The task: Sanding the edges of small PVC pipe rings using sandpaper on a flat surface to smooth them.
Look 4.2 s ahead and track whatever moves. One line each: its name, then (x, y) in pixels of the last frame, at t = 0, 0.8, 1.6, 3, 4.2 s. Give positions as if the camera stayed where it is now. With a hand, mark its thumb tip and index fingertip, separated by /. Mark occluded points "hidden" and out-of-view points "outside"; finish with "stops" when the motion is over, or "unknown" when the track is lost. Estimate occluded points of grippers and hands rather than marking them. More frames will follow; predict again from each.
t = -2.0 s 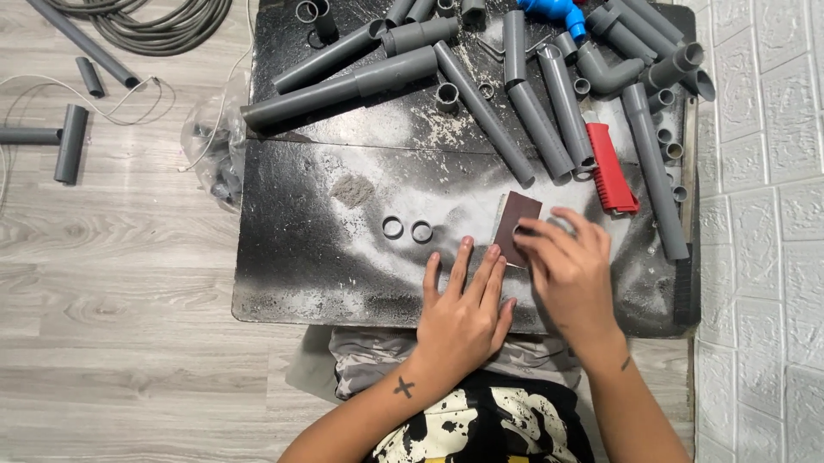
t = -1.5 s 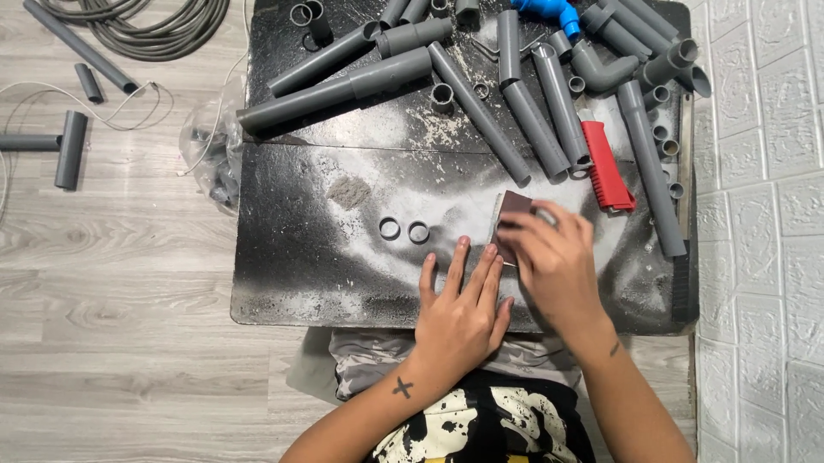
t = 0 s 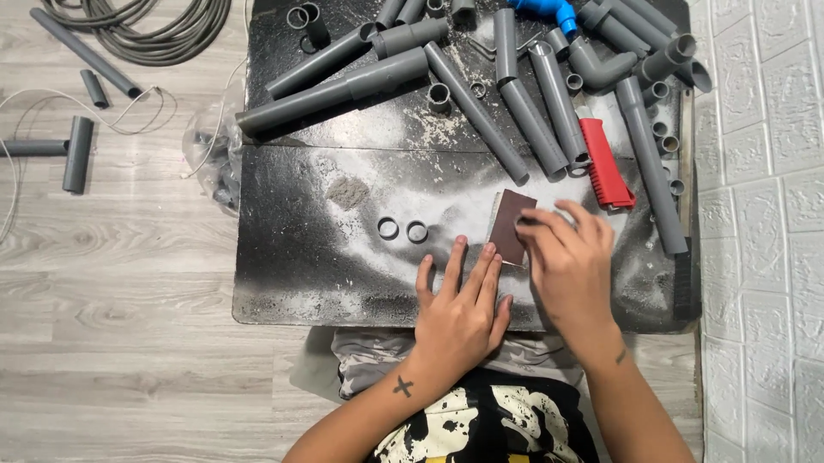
small gray PVC ring: (525, 223) (553, 272) (642, 369) (554, 328) (549, 292)
small gray PVC ring: (416, 231) (420, 231) (558, 330) (554, 329) (531, 297)
left hand: (509, 296)/(498, 259) (413, 245)/(417, 222) (574, 350)/(577, 297) (571, 350)/(561, 321) (554, 311)/(526, 287)
right hand: (527, 233)/(519, 232) (556, 280)/(566, 263) (645, 389)/(668, 377) (555, 342)/(561, 314) (552, 307)/(557, 278)

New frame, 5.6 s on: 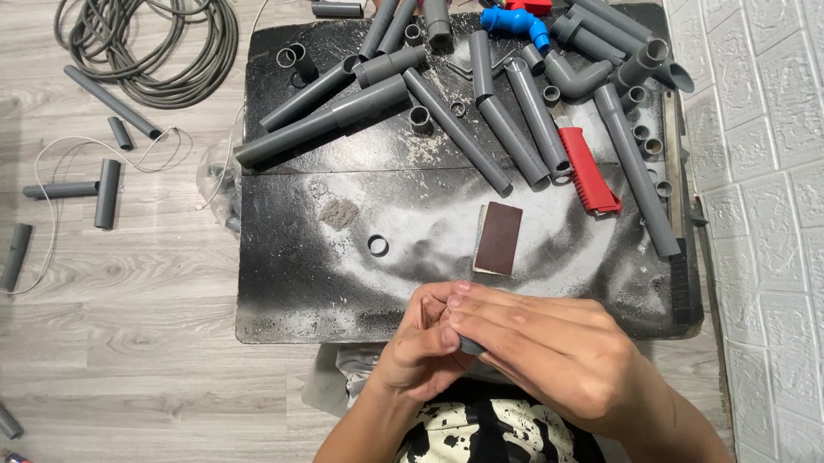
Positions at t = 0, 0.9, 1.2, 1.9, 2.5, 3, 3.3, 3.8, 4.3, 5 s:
small gray PVC ring: (475, 345) (475, 345) (473, 339) (480, 343) (489, 306) (494, 244) (499, 247) (494, 227) (495, 223) (498, 257)
small gray PVC ring: (466, 345) (469, 345) (466, 337) (475, 339) (478, 304) (446, 263) (431, 244) stops
left hand: (461, 337)/(477, 306) (464, 342)/(485, 312) (462, 333)/(483, 308) (465, 344)/(481, 300) (479, 322)/(468, 294) (437, 255)/(434, 242) (509, 320)/(483, 270) (506, 322)/(481, 268) (508, 323)/(481, 270) (517, 339)/(482, 271)
right hand: (476, 354)/(455, 322) (478, 352)/(454, 324) (474, 344)/(455, 316) (460, 346)/(466, 321) (497, 328)/(495, 302) (488, 254)/(491, 251) (502, 258)/(491, 248) (496, 237)/(487, 228) (498, 235)/(485, 224) (504, 271)/(490, 257)

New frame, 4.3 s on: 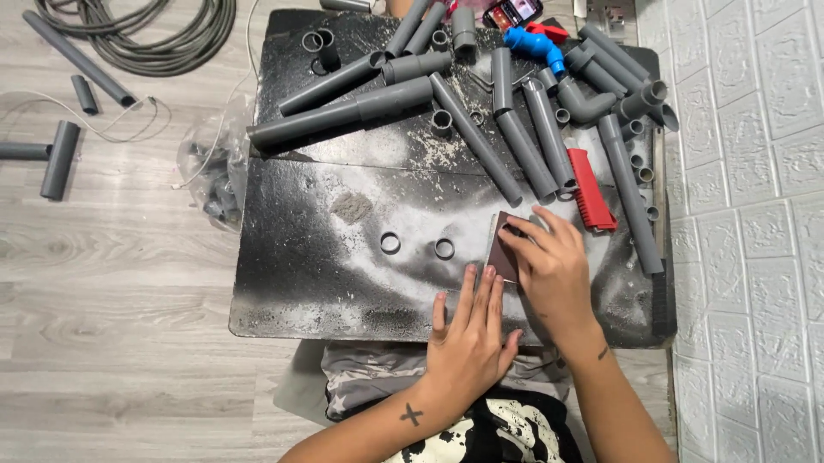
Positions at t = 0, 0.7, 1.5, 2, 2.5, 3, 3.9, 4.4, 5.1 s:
small gray PVC ring: (511, 233) (512, 265) (515, 231) (514, 235) (514, 238) (512, 243) (528, 277) (571, 351) (546, 324)
small gray PVC ring: (444, 248) (444, 248) (444, 248) (444, 248) (444, 248) (444, 248) (445, 253) (449, 257) (525, 322)
left hand: (519, 329)/(498, 276) (523, 345)/(500, 277) (530, 345)/(502, 276) (532, 344)/(502, 276) (536, 347)/(501, 277) (531, 345)/(500, 276) (459, 271)/(454, 241) (473, 274)/(475, 244) (570, 357)/(558, 317)
right hand: (511, 244)/(502, 233) (516, 279)/(505, 265) (515, 244)/(508, 231) (518, 252)/(506, 235) (516, 256)/(506, 237) (511, 260)/(504, 242) (532, 291)/(529, 271) (570, 381)/(584, 343) (552, 341)/(558, 321)

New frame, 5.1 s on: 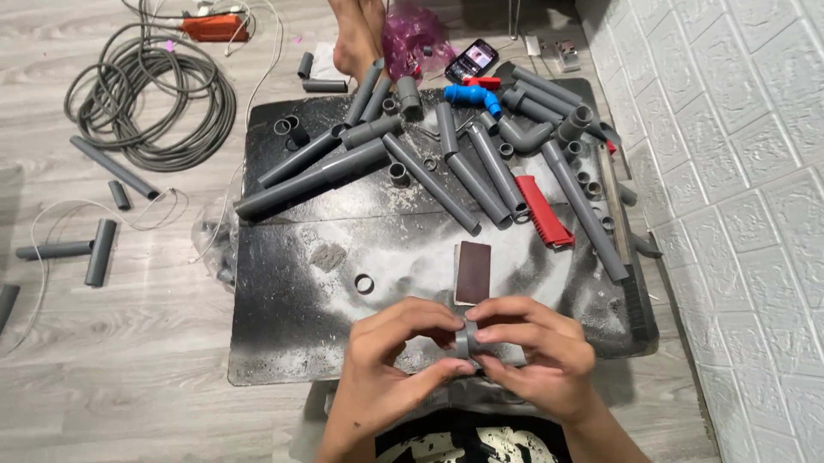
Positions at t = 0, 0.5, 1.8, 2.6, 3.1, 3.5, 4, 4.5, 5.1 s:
small gray PVC ring: (471, 340) (474, 354) (474, 366) (465, 358) (461, 334) (448, 350) (457, 366) (454, 351) (462, 392)
small gray PVC ring: (461, 341) (463, 354) (467, 372) (461, 365) (458, 342) (443, 357) (457, 376) (458, 362) (462, 394)
left hand: (475, 365)/(464, 330) (476, 371)/(460, 338) (452, 374)/(483, 342) (451, 368)/(481, 359) (454, 343)/(479, 345) (441, 350)/(447, 335) (441, 355)/(454, 344) (437, 344)/(448, 318) (448, 394)/(438, 357)
right hand: (478, 354)/(480, 335) (480, 368)/(481, 347) (464, 385)/(477, 355) (454, 370)/(460, 344) (444, 347)/(457, 314) (459, 370)/(471, 327) (461, 380)/(470, 351) (459, 365)/(468, 334) (475, 403)/(460, 369)

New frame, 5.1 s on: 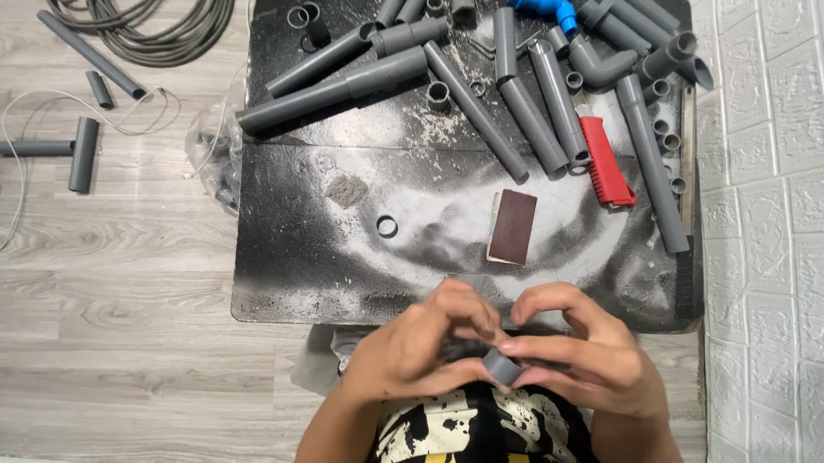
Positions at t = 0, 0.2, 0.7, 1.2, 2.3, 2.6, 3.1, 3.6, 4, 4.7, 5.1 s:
small gray PVC ring: (507, 370) (498, 374) (495, 365) (516, 327) (515, 344) (515, 346) (517, 358) (518, 343) (542, 335) (546, 361) (553, 369)
small gray PVC ring: (496, 364) (488, 369) (485, 367) (506, 328) (502, 346) (503, 347) (505, 359) (508, 343) (531, 344) (532, 367) (542, 374)
left hand: (493, 373)/(484, 330) (486, 378)/(485, 318) (481, 378)/(487, 314) (526, 347)/(518, 307) (509, 355)/(507, 330) (506, 353)/(511, 330) (502, 356)/(492, 313) (502, 350)/(506, 319) (537, 353)/(518, 286) (534, 357)/(541, 342) (552, 362)/(545, 362)
right hand: (518, 382)/(505, 343) (507, 384)/(489, 354) (492, 378)/(483, 347) (512, 342)/(514, 322) (519, 366)/(526, 329) (511, 361)/(523, 335) (514, 366)/(527, 352) (507, 365)/(526, 337) (548, 362)/(561, 328) (530, 389)/(574, 351) (536, 401)/(585, 362)

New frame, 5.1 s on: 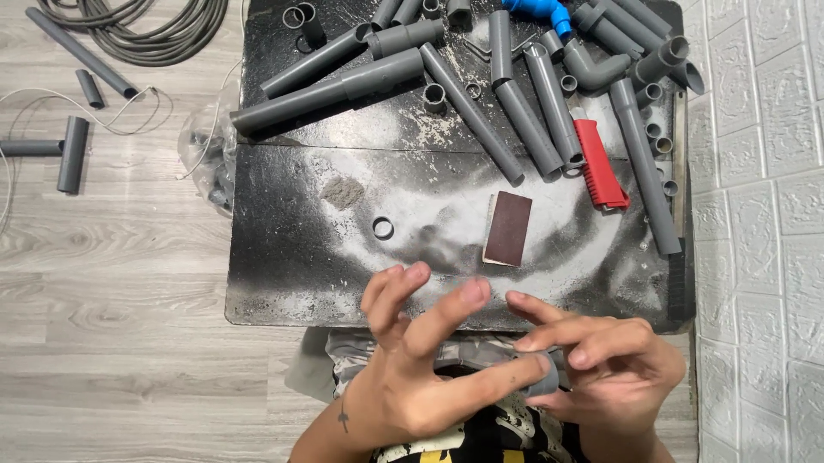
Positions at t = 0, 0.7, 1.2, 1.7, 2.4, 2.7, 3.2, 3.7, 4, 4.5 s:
small gray PVC ring: (547, 373) (523, 307) (529, 244) (523, 242) (513, 232) (508, 239) (507, 230) (509, 225) (511, 243) (509, 239)
small gray PVC ring: (536, 378) (506, 308) (470, 244) (448, 234) stops
left hand: (546, 366)/(539, 366) (508, 298)/(519, 284) (464, 259)/(479, 229) (499, 292)/(501, 255) (524, 315)/(496, 256) stops
right hand: (530, 405)/(579, 366) (509, 325)/(539, 303) (532, 258)/(534, 250) (519, 256)/(522, 246) (512, 251)/(504, 233) (508, 258)/(501, 239) (503, 252)/(497, 230) (506, 247)/(498, 226) (510, 260)/(504, 243) (509, 256)/(502, 239)

